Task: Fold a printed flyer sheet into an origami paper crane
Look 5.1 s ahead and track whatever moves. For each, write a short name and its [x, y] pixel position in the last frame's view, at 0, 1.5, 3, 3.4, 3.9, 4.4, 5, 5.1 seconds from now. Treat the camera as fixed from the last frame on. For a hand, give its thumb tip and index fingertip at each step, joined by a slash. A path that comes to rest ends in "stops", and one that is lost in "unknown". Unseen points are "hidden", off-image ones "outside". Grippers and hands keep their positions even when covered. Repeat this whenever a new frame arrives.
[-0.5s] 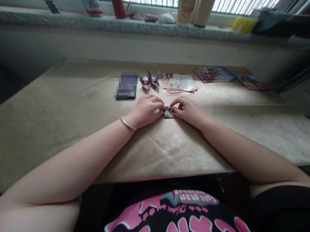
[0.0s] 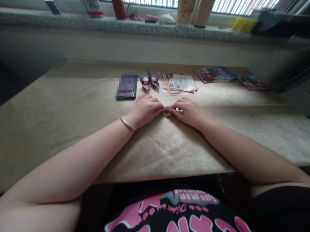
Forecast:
left hand: [163, 110]/[162, 111] [158, 110]/[157, 110] [164, 110]/[163, 110] [159, 109]/[162, 111] [162, 113]/[164, 110] [165, 110]/[163, 103] stops
right hand: [169, 111]/[169, 112] [174, 112]/[175, 112] [172, 109]/[170, 110] [177, 112]/[173, 113] [174, 110]/[177, 111] [166, 113]/[165, 110] [168, 110]/[169, 108] [167, 110]/[169, 108]

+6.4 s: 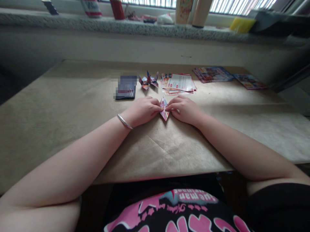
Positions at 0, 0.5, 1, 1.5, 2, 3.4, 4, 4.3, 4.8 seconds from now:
left hand: [159, 111]/[163, 112] [154, 112]/[158, 113] [157, 112]/[159, 113] [160, 110]/[163, 104] [161, 116]/[160, 111] [161, 109]/[161, 106] [161, 109]/[160, 101] [162, 110]/[161, 103] [163, 111]/[162, 104]
right hand: [171, 110]/[165, 112] [176, 110]/[169, 113] [173, 107]/[171, 110] [166, 115]/[165, 110] [166, 116]/[164, 111] [167, 111]/[166, 112] [166, 109]/[165, 106] [167, 108]/[166, 106] [167, 111]/[165, 104]

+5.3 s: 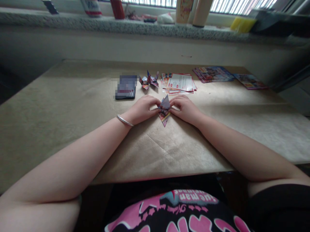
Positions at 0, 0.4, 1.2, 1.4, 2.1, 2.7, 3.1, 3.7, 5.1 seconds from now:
left hand: [162, 110]/[161, 108] [161, 110]/[160, 111] [156, 113]/[163, 115] [155, 113]/[163, 115] [164, 122]/[172, 114] [164, 118]/[169, 108] [160, 118]/[166, 110] [161, 113]/[163, 109] [163, 110]/[163, 109]
right hand: [168, 110]/[167, 110] [169, 110]/[166, 111] [173, 112]/[168, 115] [175, 112]/[169, 115] [171, 113]/[167, 104] [170, 109]/[165, 108] stops

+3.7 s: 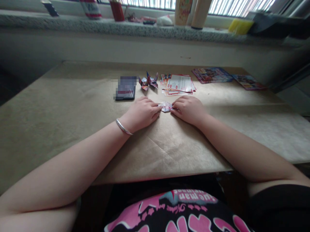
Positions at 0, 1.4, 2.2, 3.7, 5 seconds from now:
right hand: [170, 111]/[173, 109] [169, 111]/[169, 111] stops

